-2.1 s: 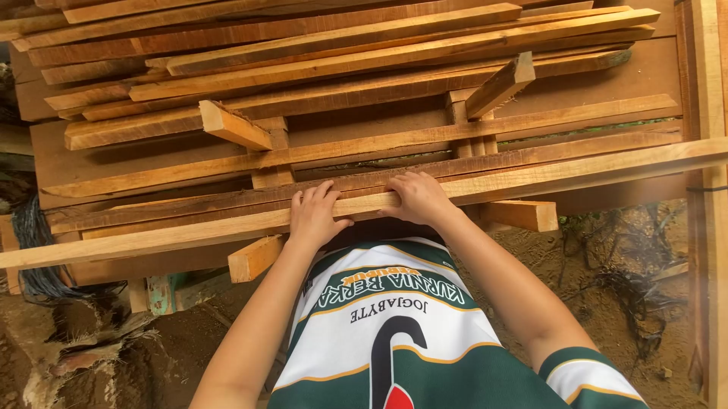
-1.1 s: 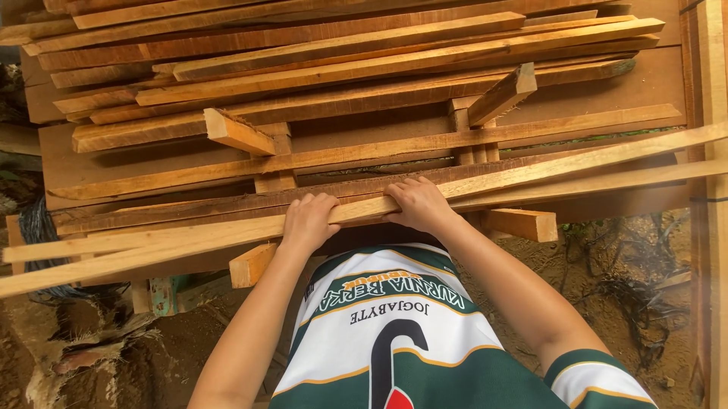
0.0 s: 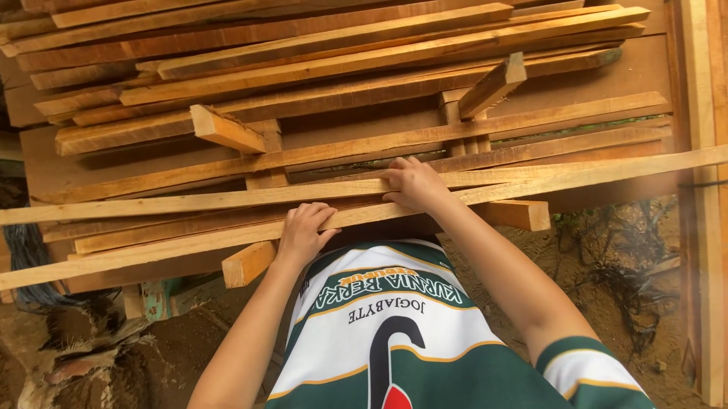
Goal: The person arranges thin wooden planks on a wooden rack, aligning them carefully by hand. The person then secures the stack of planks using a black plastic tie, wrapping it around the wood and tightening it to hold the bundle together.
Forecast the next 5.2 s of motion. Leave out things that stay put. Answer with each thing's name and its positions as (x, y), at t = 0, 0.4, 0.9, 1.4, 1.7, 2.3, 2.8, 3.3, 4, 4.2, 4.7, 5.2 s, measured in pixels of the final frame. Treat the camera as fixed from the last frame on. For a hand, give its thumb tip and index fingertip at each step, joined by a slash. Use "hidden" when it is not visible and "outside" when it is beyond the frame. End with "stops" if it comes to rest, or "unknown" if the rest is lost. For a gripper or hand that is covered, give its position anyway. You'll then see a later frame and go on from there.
long pale wooden plank: (353, 189) (355, 177) (358, 176) (363, 177) (363, 190) (363, 202) (363, 198) (366, 199) stops
left hand: (336, 233)/(335, 211) (339, 232)/(339, 212) (339, 230)/(336, 210) (341, 194)/(327, 167) (338, 205)/(331, 185) (352, 239)/(329, 193) (347, 228)/(329, 195) (340, 218)/(328, 198) (358, 231)/(338, 180) (362, 231)/(343, 180) (359, 227)/(351, 193) (358, 227)/(351, 192)
right hand: (387, 198)/(384, 177) (380, 182)/(371, 167) (394, 220)/(395, 200) (383, 191)/(390, 163) (390, 198)/(392, 179) (383, 210)/(387, 189) (381, 204)/(386, 186) (389, 205)/(391, 187) (374, 213)/(376, 193) (375, 217)/(382, 192) (365, 187)/(388, 179) (351, 189)/(385, 176)

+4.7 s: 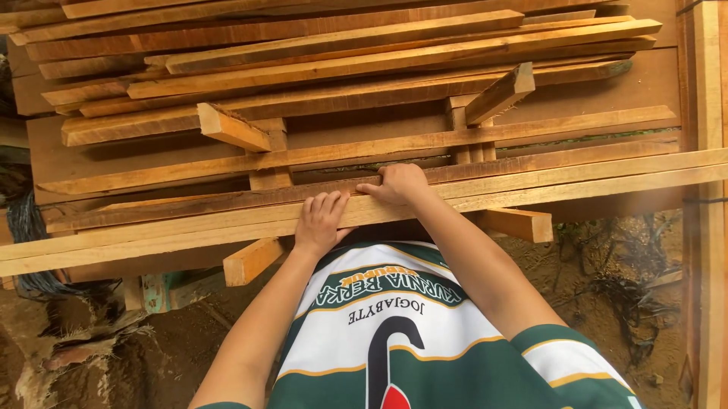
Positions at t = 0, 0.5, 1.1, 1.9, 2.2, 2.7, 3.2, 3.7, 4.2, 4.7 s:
orange plank with pointed end: (362, 149) (362, 149) (359, 155) (354, 169) (355, 173) (355, 175) (351, 176) stops
left hand: (354, 228)/(347, 193) (353, 228)/(347, 193) (351, 227)/(346, 191) (351, 195)/(332, 158) (351, 194)/(341, 174) (348, 198)/(341, 175) (349, 196)/(341, 176) (345, 203)/(339, 181) (347, 199)/(340, 174) (363, 214)/(339, 165)
right hand: (360, 188)/(384, 180) (345, 190)/(381, 178) (357, 155)/(373, 149) (360, 180)/(363, 159) (361, 186)/(366, 165) (361, 182)/(366, 163) (360, 184)/(365, 165) (363, 186)/(367, 168) (356, 182)/(358, 167) (354, 178)/(362, 171)

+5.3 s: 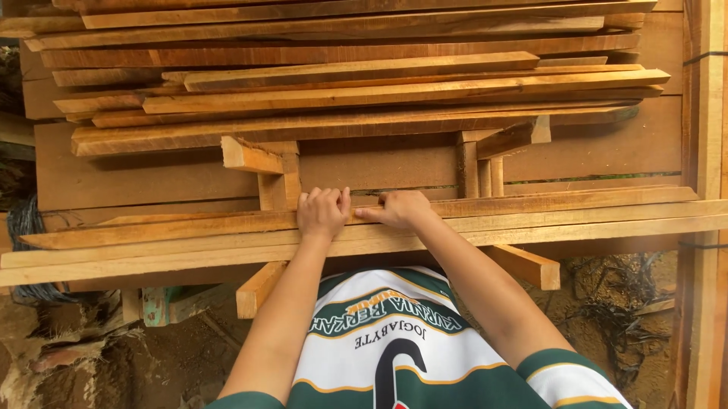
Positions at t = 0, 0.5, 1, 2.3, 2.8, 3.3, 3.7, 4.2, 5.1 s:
long pale wooden plank: (369, 247) (369, 247) (369, 247) (368, 244) (368, 246) (369, 249) (367, 205) (373, 203) (384, 203)
long pale wooden plank: (369, 232) (369, 232) (369, 232) (369, 229) (368, 232) (369, 235) (368, 190) (373, 188) (383, 187)
orange plank with pointed end: (364, 215) (365, 211) (362, 213) (369, 213) (366, 215) (367, 218) (365, 172) (371, 171) (377, 170)
left hand: (347, 191)/(337, 207) (343, 193)/(336, 210) (346, 197)/(342, 197) (345, 256)/(345, 203) (325, 258)/(336, 266) (299, 248)/(310, 247) (314, 202)/(303, 206) (364, 217)/(333, 163) (355, 213)/(326, 161)
right hand: (356, 211)/(385, 209) (356, 212)/(389, 207) (358, 197)/(382, 207) (356, 200)/(386, 201) (433, 251)/(432, 268) (463, 223)/(445, 240) (456, 178)/(447, 201) (459, 180)/(455, 202) (429, 213)/(465, 183)

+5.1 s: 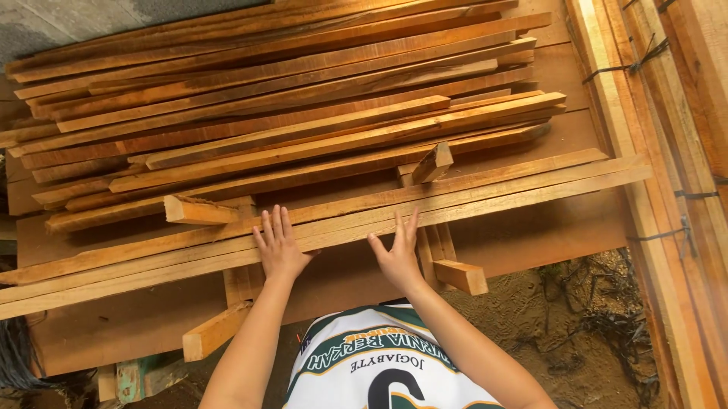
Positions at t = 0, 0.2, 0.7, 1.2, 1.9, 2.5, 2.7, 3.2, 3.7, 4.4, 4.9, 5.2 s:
long pale wooden plank: (336, 237) (327, 240) (319, 240) (344, 236) (386, 235) (365, 238) (354, 240) (335, 247) (333, 241) (271, 256) (237, 264) (233, 264)
long pale wooden plank: (333, 224) (326, 226) (316, 227) (342, 222) (380, 221) (359, 224) (348, 226) (328, 233) (327, 227) (265, 242) (233, 249) (229, 249)
orange plank with pointed end: (328, 210) (319, 211) (311, 213) (338, 207) (350, 211) (357, 207) (348, 209) (326, 217) (324, 211) (262, 224) (230, 232) (226, 231)
rough dark brown plank: hidden hidden hidden hidden hidden hidden hidden hidden (342, 222) (327, 222) (292, 221) (291, 226)
reddish brown plank: hidden hidden hidden hidden hidden hidden hidden hidden (355, 241) (338, 245) (312, 244) (298, 243)
left hand: (317, 253)/(284, 209) (313, 258)/(286, 215) (319, 259)/(286, 222) (332, 253)/(282, 222) (436, 224)/(417, 193) (428, 232)/(414, 192) (419, 234)/(408, 190) (385, 244)/(371, 197) (373, 247)/(354, 197) (391, 243)/(354, 200) (349, 254)/(315, 211) (357, 251)/(318, 212)
right hand: (368, 238)/(397, 209) (349, 230)/(368, 202) (323, 252)/(323, 208) (476, 207)/(496, 175) (591, 182)/(635, 164) (584, 181)/(589, 164) (564, 179)/(576, 161) (544, 178)/(544, 168) (539, 178)/(532, 174) (560, 172)/(576, 168) (523, 187)/(537, 176) (550, 188)/(550, 183)

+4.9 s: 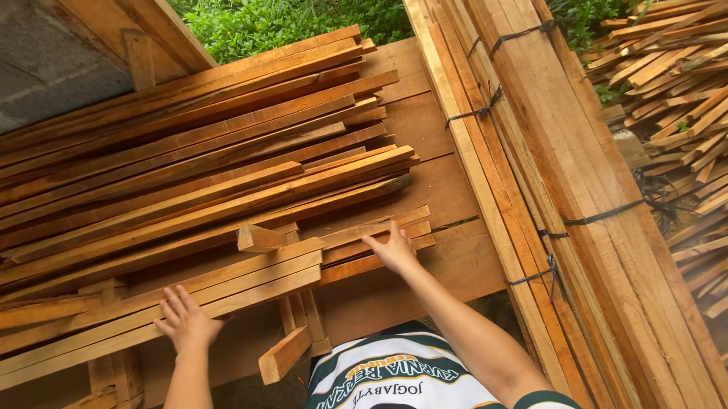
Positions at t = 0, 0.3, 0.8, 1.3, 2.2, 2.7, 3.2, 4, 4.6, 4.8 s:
reddish brown plank: (176, 318) (156, 321) (170, 323) stops
left hand: (223, 322)/(176, 286) (229, 317)/(178, 286) (299, 302)/(261, 257) (299, 300)/(262, 257) (292, 300)/(262, 257) (291, 300)/(262, 256) (282, 301)/(262, 257) (284, 303)/(261, 257) stops
right hand: (361, 236)/(391, 218) (400, 230)/(407, 224) (410, 211)/(418, 213) (420, 207)/(422, 211) (423, 220)/(433, 210) (427, 217)/(431, 202) (419, 227)/(431, 217) (438, 218)/(435, 212) (423, 211)/(419, 222) (421, 212)/(421, 224)

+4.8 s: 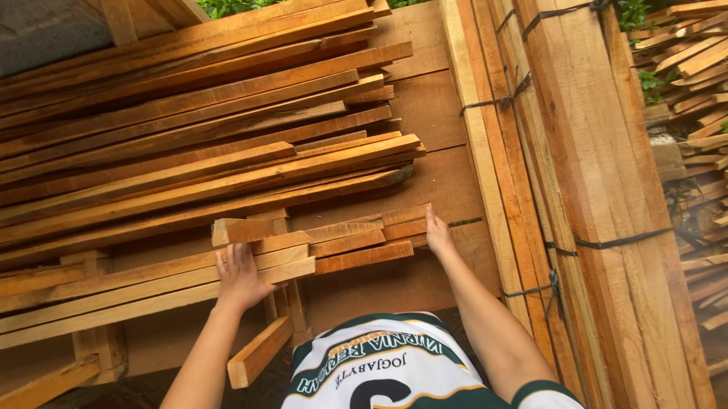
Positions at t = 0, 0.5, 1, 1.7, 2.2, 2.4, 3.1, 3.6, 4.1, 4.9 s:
right hand: (427, 207)/(426, 216) (434, 186)/(433, 195) (419, 193)/(424, 190) (372, 225)/(374, 210) (423, 215)/(421, 198) (434, 216)/(433, 196) (428, 191)/(418, 200) (427, 215)/(423, 194) (420, 219)/(430, 181) (372, 230)/(384, 228)

